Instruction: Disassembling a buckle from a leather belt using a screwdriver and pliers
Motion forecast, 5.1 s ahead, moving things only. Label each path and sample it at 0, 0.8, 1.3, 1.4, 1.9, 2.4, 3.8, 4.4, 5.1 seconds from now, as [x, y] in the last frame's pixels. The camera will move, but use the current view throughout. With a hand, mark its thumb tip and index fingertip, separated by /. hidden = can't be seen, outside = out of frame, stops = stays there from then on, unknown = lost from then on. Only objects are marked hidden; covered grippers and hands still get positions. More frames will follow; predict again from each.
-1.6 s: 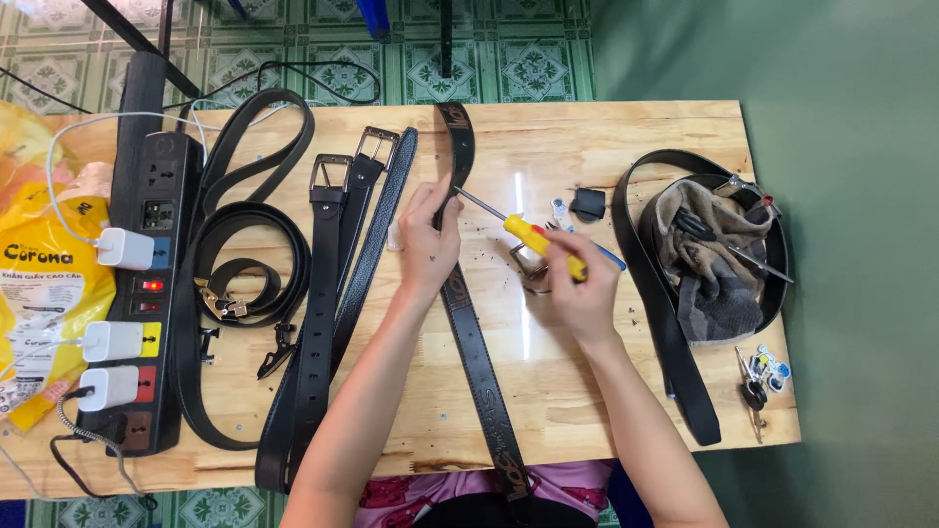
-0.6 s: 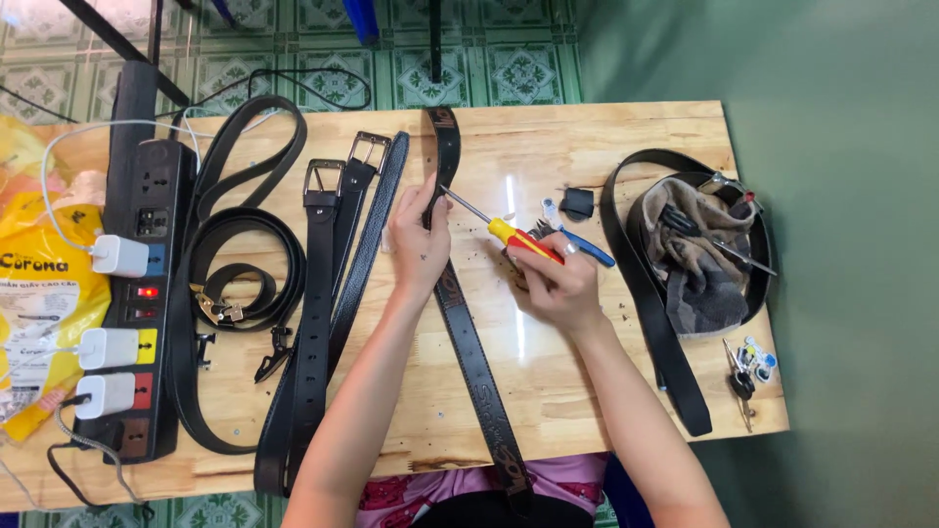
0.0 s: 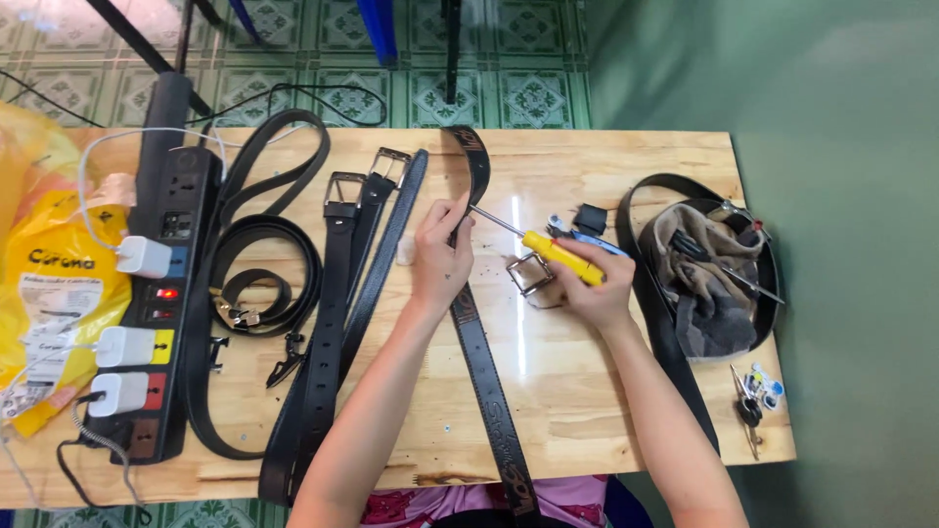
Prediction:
black leather belt with brown lettering: [462, 298] [466, 297] [468, 302] [468, 303] [465, 297] [471, 299] [498, 296] stops
yellow and red screwdriver: [540, 245] [535, 246] [537, 246] [538, 245] [521, 249] [525, 246] [528, 231] [520, 245] [521, 246]
left hand: [467, 218]/[474, 190] [465, 223]/[472, 189] [463, 224]/[471, 192] [462, 223]/[473, 193] [454, 223]/[463, 187] [461, 221]/[475, 193] [510, 248]/[478, 224] [512, 243]/[514, 227] [503, 238]/[500, 235]
right hand: [550, 262]/[555, 243] [544, 265]/[541, 257] [543, 267]/[547, 251] [546, 265]/[549, 245] [543, 271]/[519, 263] [526, 268]/[523, 251] [538, 250]/[543, 223] [536, 260]/[537, 233] [536, 262]/[538, 237]

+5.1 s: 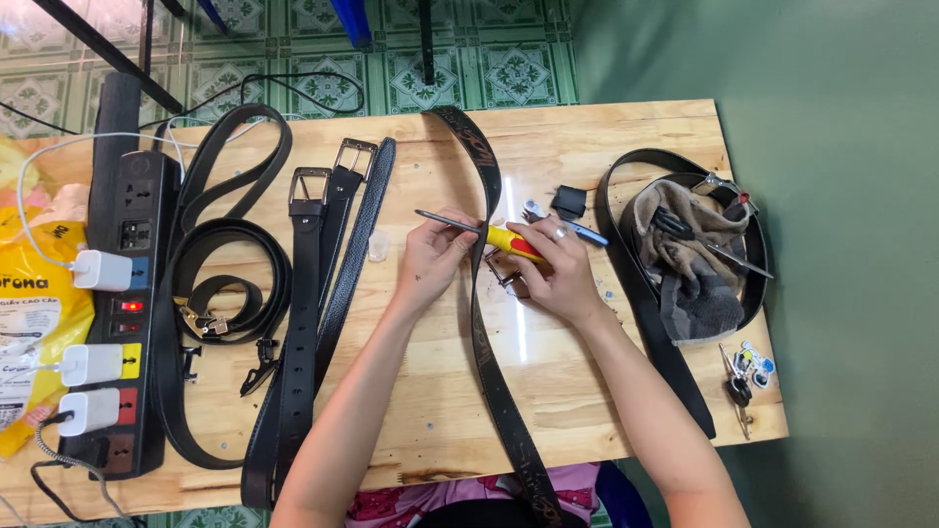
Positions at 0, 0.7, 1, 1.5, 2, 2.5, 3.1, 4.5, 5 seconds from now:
black leather belt with brown lettering: [474, 293] [458, 294] [458, 295] [455, 294] [450, 296] [449, 298] [449, 298] [453, 298] [461, 297]
yellow and red screwdriver: [493, 236] [474, 242] [481, 243] [484, 241] [502, 243] [524, 246] [534, 251] [548, 248] [547, 247]
right hand: [509, 252]/[509, 226] [491, 261]/[492, 236] [503, 262]/[498, 235] [509, 261]/[498, 236] [527, 265]/[516, 239] [546, 270]/[537, 242] [559, 274]/[552, 247] [570, 262]/[563, 242] [563, 263]/[557, 244]

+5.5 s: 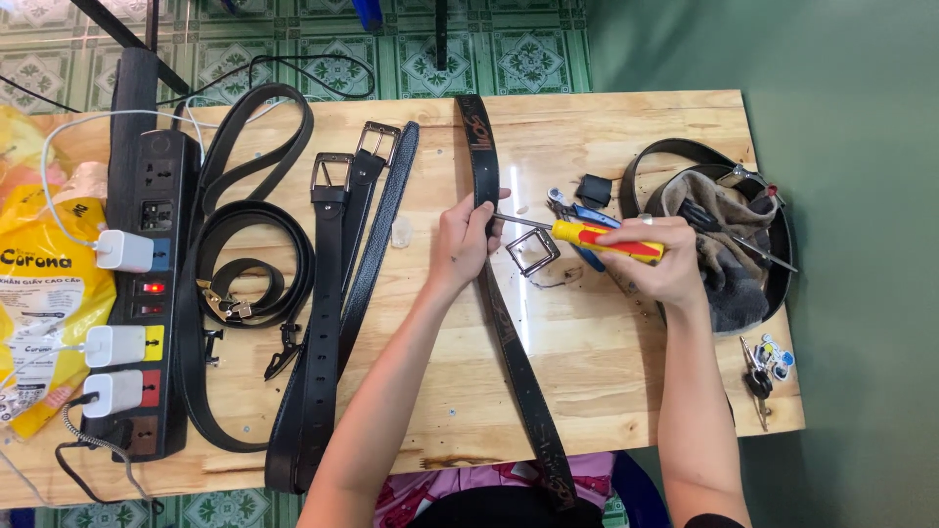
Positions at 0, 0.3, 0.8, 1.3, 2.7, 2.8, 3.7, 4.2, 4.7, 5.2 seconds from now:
black leather belt with brown lettering: [486, 285] [485, 284] [480, 283] [484, 281] [491, 282] [492, 280] [493, 288] [491, 292] [491, 292] [465, 288]
yellow and red screwdriver: [574, 233] [558, 257] [583, 246] [559, 218] stops
blue-handled cutting pliers: [582, 219] [582, 219] [582, 219] [582, 219] [568, 238] [563, 238] [553, 240] [555, 243] [564, 244] [563, 246]
left hand: [483, 204]/[508, 196] [484, 203]/[507, 195] [458, 188]/[498, 176] [455, 200]/[496, 175] [515, 228]/[495, 183] [510, 225]/[492, 182] [519, 231]/[501, 189] [524, 234]/[507, 190] [527, 238]/[513, 203] [517, 254]/[515, 223]
right hand: [595, 256]/[595, 241] [588, 288]/[576, 298] [594, 298]/[587, 284] [570, 259]/[566, 233] [557, 246]/[574, 240] [553, 244]/[567, 234] [539, 241]/[545, 221] [541, 243]/[548, 227] [548, 241]/[556, 224] [550, 248]/[552, 234]

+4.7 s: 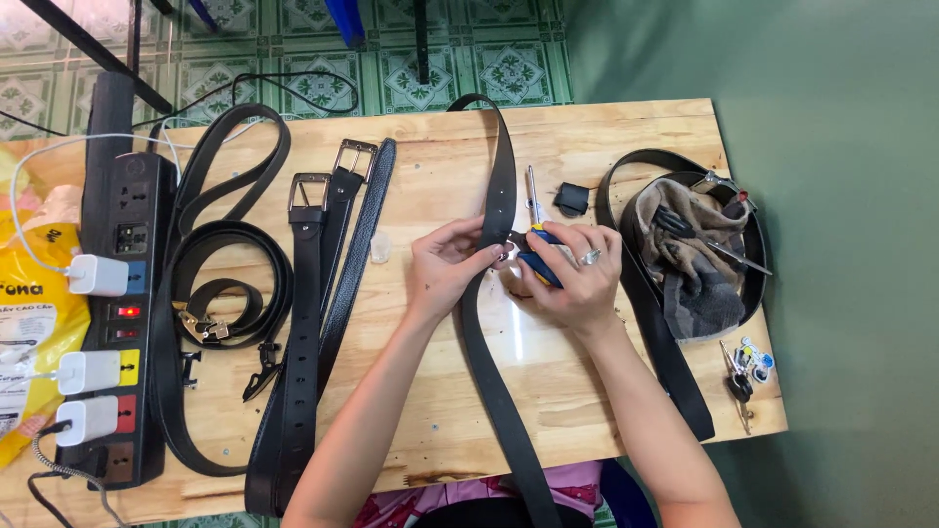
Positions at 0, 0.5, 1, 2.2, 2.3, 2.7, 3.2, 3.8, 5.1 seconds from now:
black leather belt with brown lettering: [468, 304] [443, 300] [436, 301] [435, 300] [435, 302] [440, 301] [459, 297] [481, 298] [497, 297]
left hand: [502, 249]/[487, 214] [493, 265]/[490, 235] [491, 267]/[493, 235] [494, 265]/[493, 255] [495, 264]/[494, 256] [492, 255]/[490, 247] [473, 226]/[488, 238] [498, 238]/[502, 226] [504, 252]/[496, 235]
right hand: [520, 253]/[527, 236] [522, 259]/[523, 246] [523, 263]/[522, 253] [514, 262]/[512, 248] [515, 262]/[513, 249] [514, 265]/[517, 246] [515, 259]/[523, 229] [516, 254]/[523, 224] [513, 261]/[513, 230]

